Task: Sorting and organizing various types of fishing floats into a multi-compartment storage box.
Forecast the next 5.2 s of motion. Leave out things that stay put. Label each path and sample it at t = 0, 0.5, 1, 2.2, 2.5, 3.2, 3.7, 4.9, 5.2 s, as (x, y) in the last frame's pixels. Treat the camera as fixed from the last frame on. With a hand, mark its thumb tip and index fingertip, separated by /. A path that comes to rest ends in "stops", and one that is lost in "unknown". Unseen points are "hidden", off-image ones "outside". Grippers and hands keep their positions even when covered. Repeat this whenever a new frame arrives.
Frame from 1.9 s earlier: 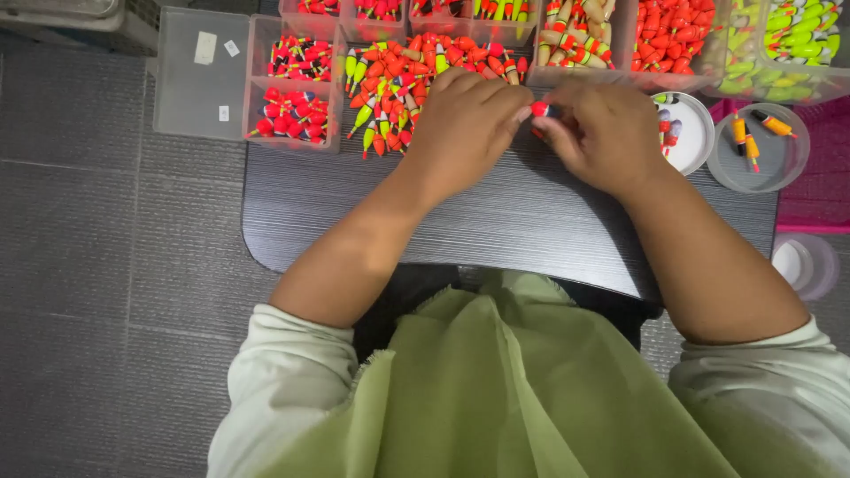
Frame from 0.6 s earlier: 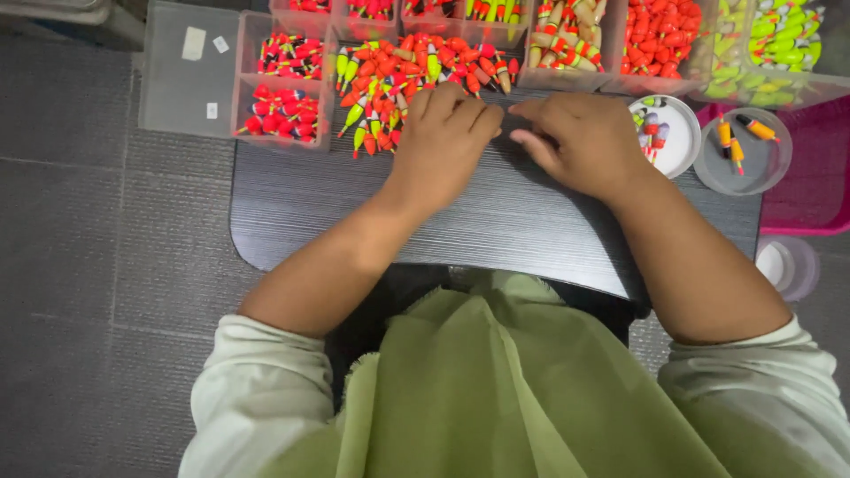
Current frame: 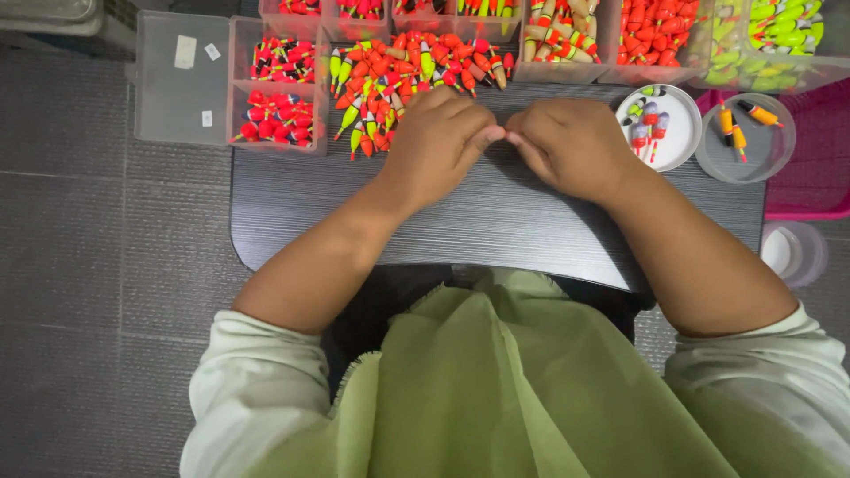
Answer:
orange oval fishing float: (506, 131) (505, 131) (503, 127) (499, 128) (498, 125) (503, 129) (499, 126) (689, 22) hidden
left hand: (501, 134)/(484, 138) (502, 137)/(492, 134) (500, 132)/(490, 132) (508, 143)/(497, 120) (504, 137)/(497, 122) (499, 129)/(489, 131) (506, 136)/(494, 123) (442, 118)/(451, 88) (427, 103)/(450, 86)
right hand: (511, 133)/(514, 131) (517, 135)/(515, 133) (518, 130)/(519, 131) (516, 132)/(517, 130) (517, 130)/(518, 128) (514, 133)/(515, 131) (516, 131)/(516, 130) (673, 11)/(677, 14) (610, 47)/(620, 41)

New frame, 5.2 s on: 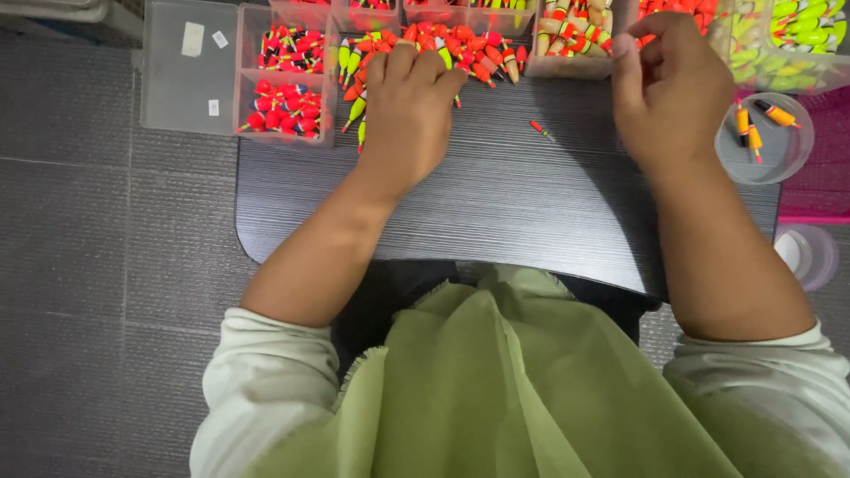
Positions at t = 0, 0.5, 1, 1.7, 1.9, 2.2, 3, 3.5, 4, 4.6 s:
neon yellow fishing float: (456, 98) (486, 117) (502, 124) (510, 115) stops
left hand: (436, 97)/(460, 79) (456, 104)/(483, 103) (519, 135)/(506, 116) (509, 120)/(501, 114) (510, 122)/(507, 111) (511, 123)/(502, 117) (505, 120)/(496, 120) (509, 122)/(502, 116) (512, 125)/(503, 116) (509, 124)/(503, 109)
right hand: (625, 41)/(635, 36) (545, 105)/(551, 84) (520, 128)/(522, 122) (528, 119)/(525, 118) stops

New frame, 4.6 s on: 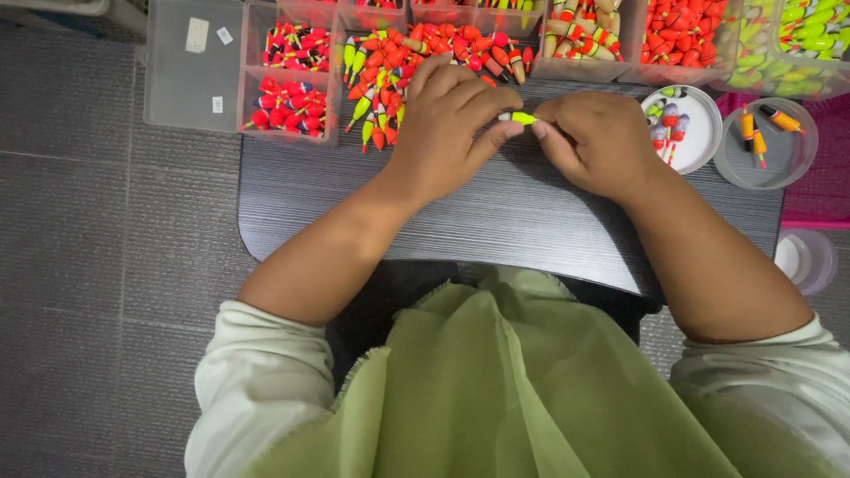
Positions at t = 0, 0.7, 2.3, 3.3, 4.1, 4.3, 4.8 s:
tan fishing float with orange band: hidden hidden (426, 137) (521, 118) (519, 123) stops
left hand: (520, 124)/(513, 109) (523, 125)/(515, 110) (409, 62)/(418, 35) (525, 128)/(529, 109) (525, 133)/(520, 120) (521, 130)/(513, 130) (524, 132)/(512, 130)
right hand: (539, 124)/(538, 123) (537, 124)/(539, 126) outside/(826, 40) (541, 124)/(542, 121) stops

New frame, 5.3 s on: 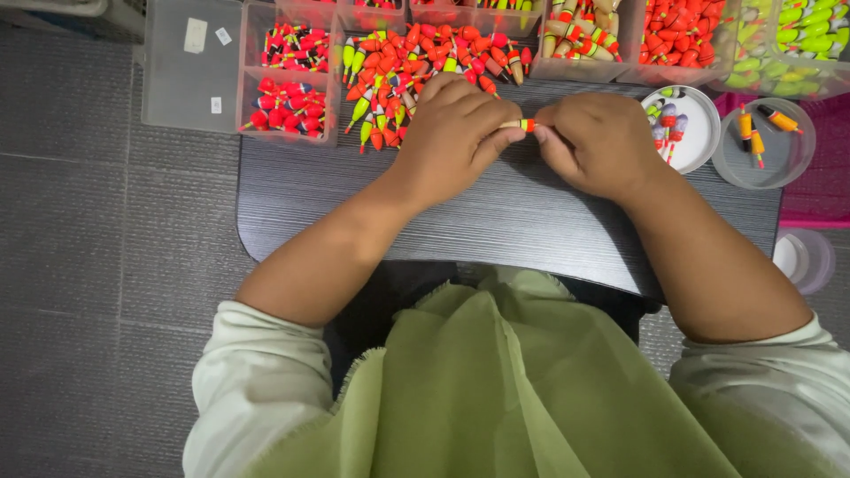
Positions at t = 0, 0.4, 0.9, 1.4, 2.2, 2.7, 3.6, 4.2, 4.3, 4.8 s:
left hand: (524, 133)/(512, 128) (525, 132)/(512, 125) (527, 132)/(516, 123) (523, 132)/(512, 127) (503, 99)/(503, 72) (423, 38)/(431, 22) (489, 93)/(501, 76) (509, 134)/(510, 127) stops
right hand: (541, 128)/(542, 127) (540, 126)/(540, 126) (539, 127)/(540, 126) (538, 127)/(539, 126) (593, 68)/(591, 69) outside (482, 135)/(485, 104) (535, 136)/(541, 121) (538, 139)/(542, 128) (539, 133)/(545, 121)

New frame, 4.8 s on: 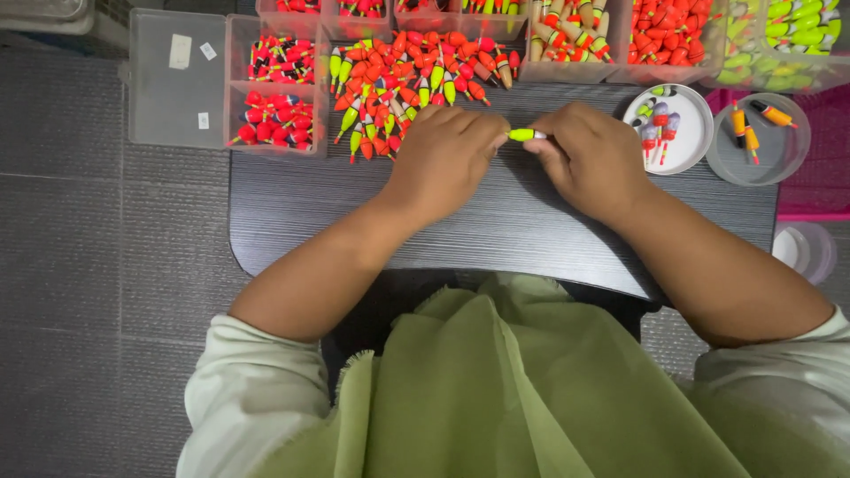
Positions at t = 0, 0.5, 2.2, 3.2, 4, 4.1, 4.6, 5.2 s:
neon yellow fishing float: hidden hidden hidden (473, 99) (527, 144) stops
left hand: (495, 140)/(502, 132) (503, 144)/(503, 134) (430, 108)/(460, 87) (445, 90)/(463, 86) (522, 146)/(511, 139) (525, 149)/(513, 140) (520, 145)/(518, 141) (524, 151)/(521, 137)
right hand: (528, 140)/(533, 127) (527, 141)/(533, 133) outside/(826, 43) (589, 101)/(592, 75) (553, 145)/(544, 142) (549, 145)/(547, 144) stops

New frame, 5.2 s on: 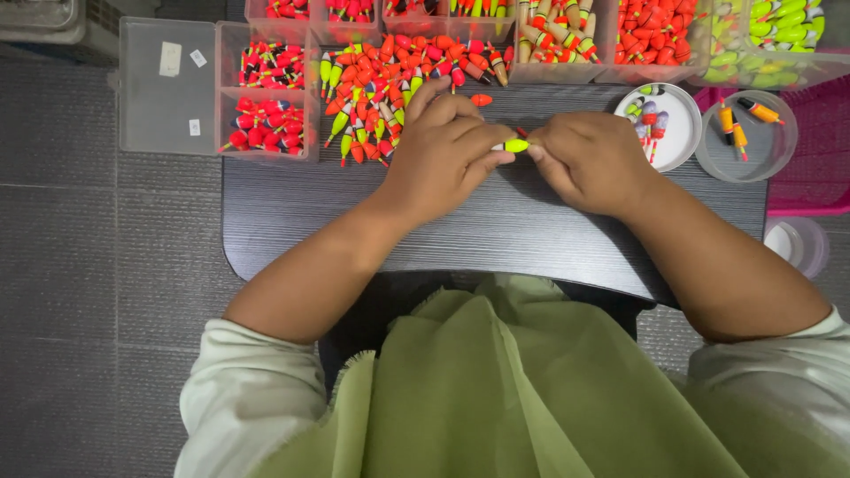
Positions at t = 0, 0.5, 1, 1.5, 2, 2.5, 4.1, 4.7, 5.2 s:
orange oval fishing float: (481, 100) (481, 100) (481, 100) (481, 100) (481, 100) (481, 100) (494, 123) stops
left hand: (513, 153)/(510, 138) (509, 152)/(510, 139) (515, 157)/(506, 135) (506, 147)/(498, 146) (513, 150)/(505, 137) (481, 119)/(485, 85) (478, 119)/(478, 125) (486, 120)/(483, 127) (484, 123)/(479, 129)
right hand: (534, 147)/(532, 145) (531, 150)/(530, 148) (534, 149)/(531, 146) (532, 147)/(530, 145) (531, 146)/(531, 143) (736, 22)/(725, 38) (665, 42)/(686, 21) (502, 126)/(505, 120) (494, 141)/(503, 117)

